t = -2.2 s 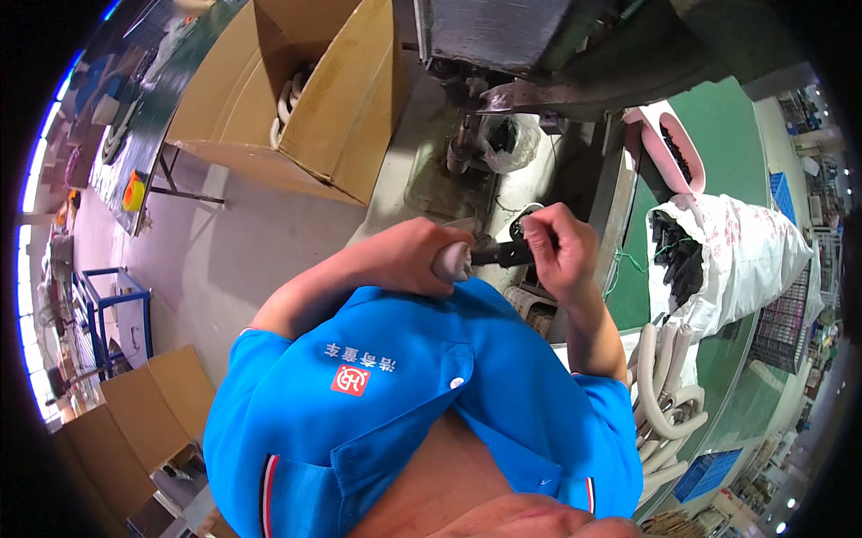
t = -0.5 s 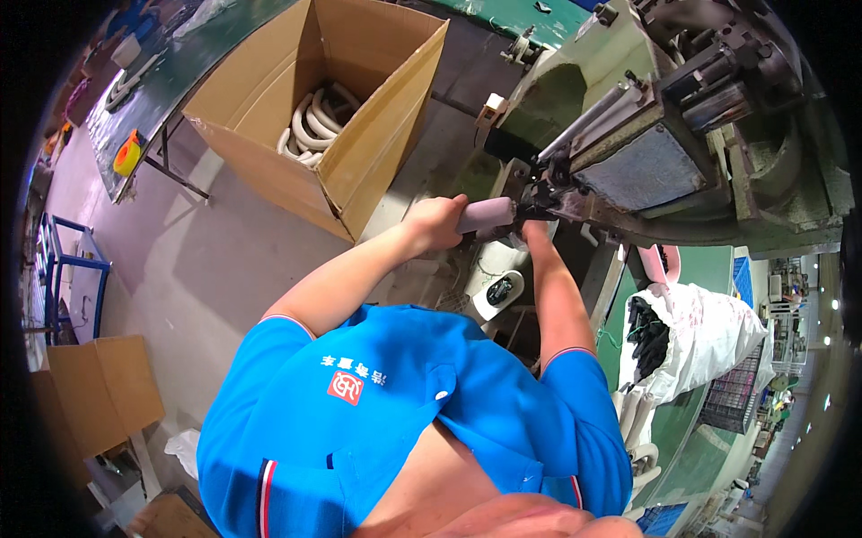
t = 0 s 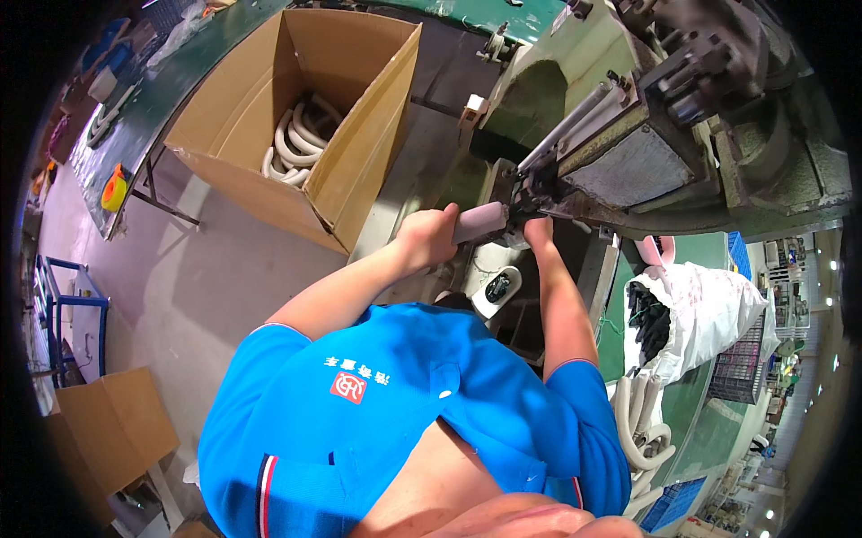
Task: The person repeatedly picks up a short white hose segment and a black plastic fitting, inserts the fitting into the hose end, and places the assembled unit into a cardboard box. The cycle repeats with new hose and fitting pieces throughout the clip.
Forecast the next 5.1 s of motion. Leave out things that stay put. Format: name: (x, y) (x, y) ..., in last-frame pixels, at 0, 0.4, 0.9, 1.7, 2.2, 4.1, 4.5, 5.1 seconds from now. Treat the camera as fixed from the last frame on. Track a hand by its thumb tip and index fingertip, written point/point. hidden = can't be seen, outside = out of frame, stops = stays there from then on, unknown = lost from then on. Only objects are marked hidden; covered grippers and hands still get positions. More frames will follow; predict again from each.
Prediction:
curved white foam-covered tube: (461, 227) (463, 217) (398, 256) (434, 317) (487, 326) (587, 354) (554, 324) (494, 303)
black plastic fitting: (528, 210) (530, 201) (478, 245) (530, 353) (524, 337) hidden hidden hidden
left hand: (450, 242)/(449, 218) (454, 237)/(458, 204) (398, 274)/(396, 249) (453, 335)/(465, 317) (484, 332)/(488, 310) (588, 369)/(619, 311) (542, 348)/(550, 319) (502, 328)/(498, 294)
right hand: (528, 214)/(538, 195) (527, 208)/(529, 206) (526, 207)/(528, 199) (580, 320)/(536, 322) (608, 305)/(576, 286) (603, 355)/(624, 330) (612, 317)/(603, 311) (633, 281)/(633, 282)

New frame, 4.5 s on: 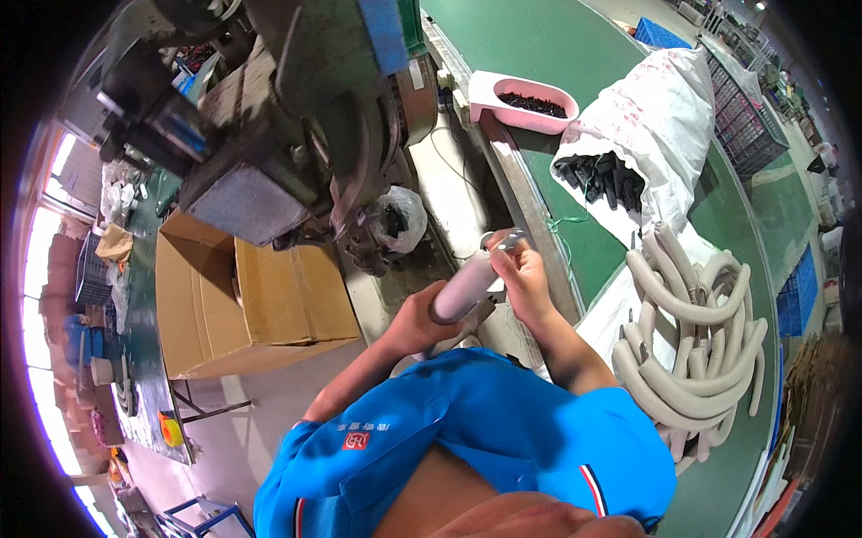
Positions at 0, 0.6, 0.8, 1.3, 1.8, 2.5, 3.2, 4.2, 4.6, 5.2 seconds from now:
curved white foam-covered tube: (451, 303) (391, 328) (398, 327) (401, 337) (388, 352) (339, 302) (341, 294) (347, 290) (331, 339) (338, 366)
black plastic fitting: hidden hidden (530, 168) (457, 237) (422, 276) (358, 219) (382, 221) (417, 205) (379, 277) (394, 301)
left hand: (462, 330)/(456, 296) (410, 342)/(394, 316) (418, 339)/(404, 314) (417, 348)/(404, 326) (398, 362)/(387, 341) (351, 318)/(335, 297) (352, 308)/(339, 286) (350, 313)/(345, 293) (337, 354)/(333, 328) (342, 378)/(337, 357)
right hand: (500, 248)/(496, 247) (565, 162)/(568, 163) (540, 152)/(543, 156) (472, 208)/(471, 218) (420, 239)/(422, 252) (353, 199)/(358, 203) (379, 196)/(382, 202) (413, 203)/(409, 192) (382, 215)/(385, 213) (371, 242)/(374, 250)

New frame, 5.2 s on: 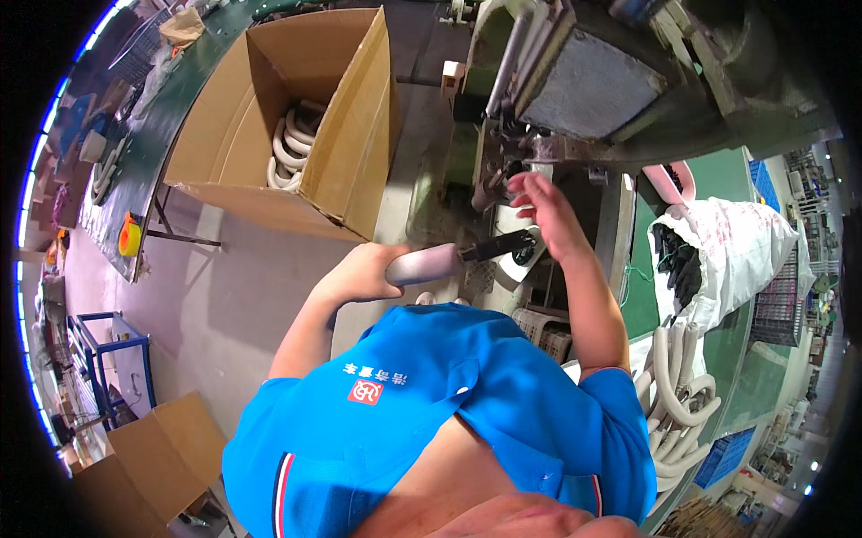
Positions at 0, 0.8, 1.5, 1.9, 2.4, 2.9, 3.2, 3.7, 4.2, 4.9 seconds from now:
curved white foam-covered tube: (401, 270) (387, 286) (273, 142) hidden hidden hidden hidden hidden hidden hidden
black plastic fitting: (504, 245) (513, 298) hidden hidden hidden hidden hidden hidden hidden hidden
curved white foam-covered tube: (669, 403) (669, 403) (669, 403) (674, 396) (617, 304) (501, 298) (481, 297) (534, 263) (472, 270) (462, 208)
black plastic fitting: hidden hidden hidden hidden hidden hidden hidden (608, 245) (565, 243) (507, 179)
left hand: (398, 286)/(405, 260) (443, 308)/(450, 291) (342, 156)/(345, 118) (389, 264)/(394, 243) (573, 309)/(584, 275) (468, 326)/(479, 280) (461, 319)/(460, 277) (494, 282)/(497, 246) (451, 295)/(459, 262) (457, 230)/(452, 206)
right hand: (526, 181)/(516, 188) (497, 270)/(501, 288) (561, 248)/(552, 260) (646, 364)/(658, 361) (570, 337)/(575, 321) (648, 235)/(651, 235) (627, 230)/(630, 230) (637, 241)/(619, 234) (591, 233)/(575, 231) (517, 165)/(530, 149)

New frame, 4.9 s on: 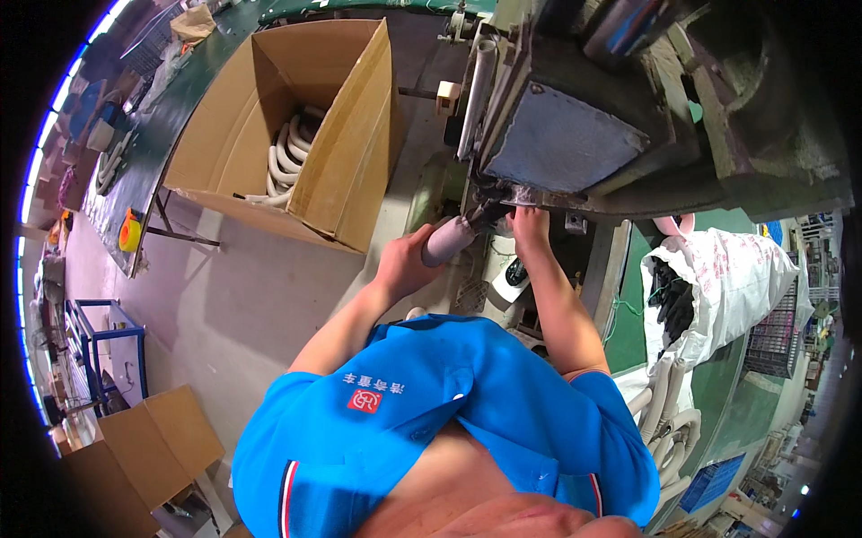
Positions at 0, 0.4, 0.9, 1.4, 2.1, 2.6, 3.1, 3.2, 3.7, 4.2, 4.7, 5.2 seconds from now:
curved white foam-covered tube: (436, 249) (425, 239) (403, 264) (375, 265) (383, 272) (367, 310) (393, 320) (394, 323) (396, 336) (390, 330) (409, 326) (377, 350)
black plastic fitting: (496, 210) (493, 210) (509, 202) (510, 196) (510, 197) (488, 261) (465, 284) (461, 282) (461, 277) (459, 256) (479, 255) (465, 345)
left hand: (439, 262)/(436, 238) (438, 262)/(436, 237) (436, 260)/(434, 231) (432, 258)/(433, 232) (441, 256)/(434, 232) (406, 293)/(411, 260) (402, 329)/(399, 305) (405, 331)/(399, 309) (406, 335)/(398, 314) (397, 325)/(392, 298) (408, 306)/(407, 274) (410, 336)/(416, 319)
right hand: (507, 195)/(522, 180) (509, 191)/(516, 186) (514, 171)/(508, 187) (503, 195)/(514, 192) (522, 185)/(526, 176) (505, 201)/(504, 197) (503, 206)/(503, 200) (510, 182)/(514, 172) (505, 182)/(511, 169) (490, 191)/(490, 199) (491, 222)/(500, 248) (471, 326)/(485, 357)

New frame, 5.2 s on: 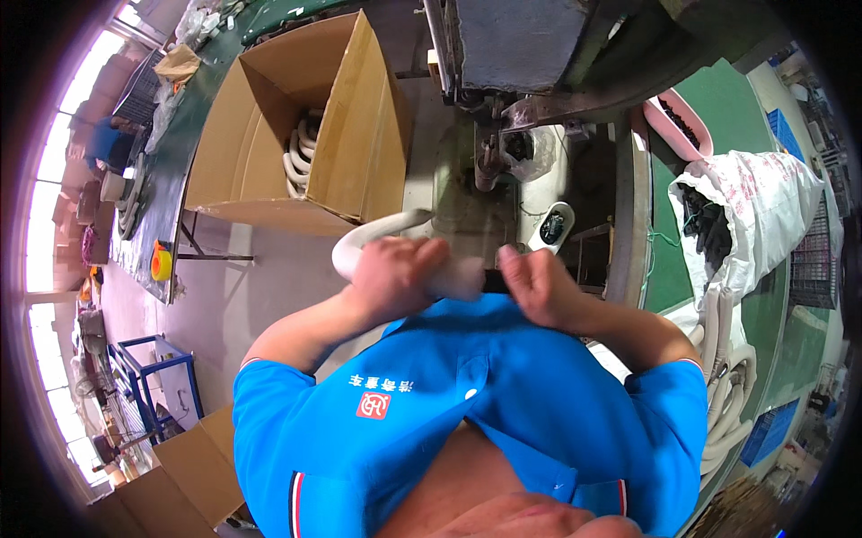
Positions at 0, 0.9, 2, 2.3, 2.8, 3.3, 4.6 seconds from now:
curved white foam-covered tube: (384, 264) (567, 273) (562, 275) (574, 278) (540, 250) (490, 250) (477, 229)
left hand: (439, 283)/(441, 262) (460, 248)/(454, 232) (573, 295)/(574, 224) (584, 300)/(602, 210) (552, 268)/(555, 235) (504, 265)/(501, 235) (483, 244)/(478, 216)
right hand: (496, 258)/(518, 293) (550, 297)/(546, 271) (570, 286)/(608, 235) (577, 274)/(605, 242) (643, 202)/(637, 203) (683, 215)/(696, 217) (537, 140)/(529, 153)

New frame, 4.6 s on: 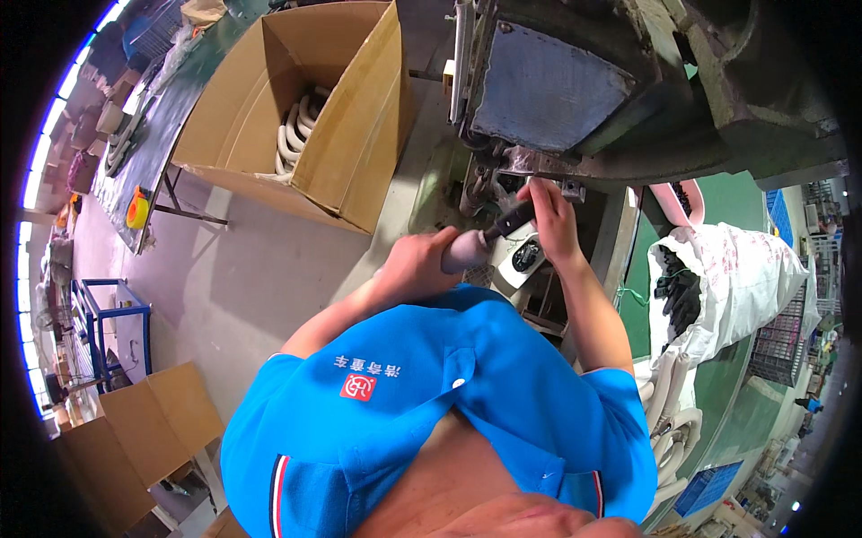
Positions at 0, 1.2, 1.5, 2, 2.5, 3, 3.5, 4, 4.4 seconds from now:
curved white foam-covered tube: (453, 257) (450, 202) (453, 203) (456, 199) (393, 275) (399, 265) (401, 279) (245, 210) (239, 112)
black plastic fitting: hidden hidden hidden hidden hidden hidden (439, 255) (342, 132) (267, 60)
black plastic fitting: (516, 218) (517, 170) (518, 174) (513, 179) (474, 259) (484, 291) (486, 314) (396, 259) (318, 68)
left hand: (455, 273)/(456, 244) (447, 220)/(445, 202) (451, 222)/(450, 199) (448, 225)/(455, 196) (401, 298)/(421, 269) (425, 289)/(432, 266) (444, 313)/(456, 294) (293, 224)/(298, 211) (260, 127)/(256, 89)
right hand: (533, 184)/(522, 193) (518, 177)/(521, 179) (528, 175)/(533, 172) (526, 165)/(523, 165) (503, 177)/(504, 169) (483, 280)/(506, 294) (484, 297)/(485, 312) (444, 283)/(449, 283) (479, 278)/(485, 282)

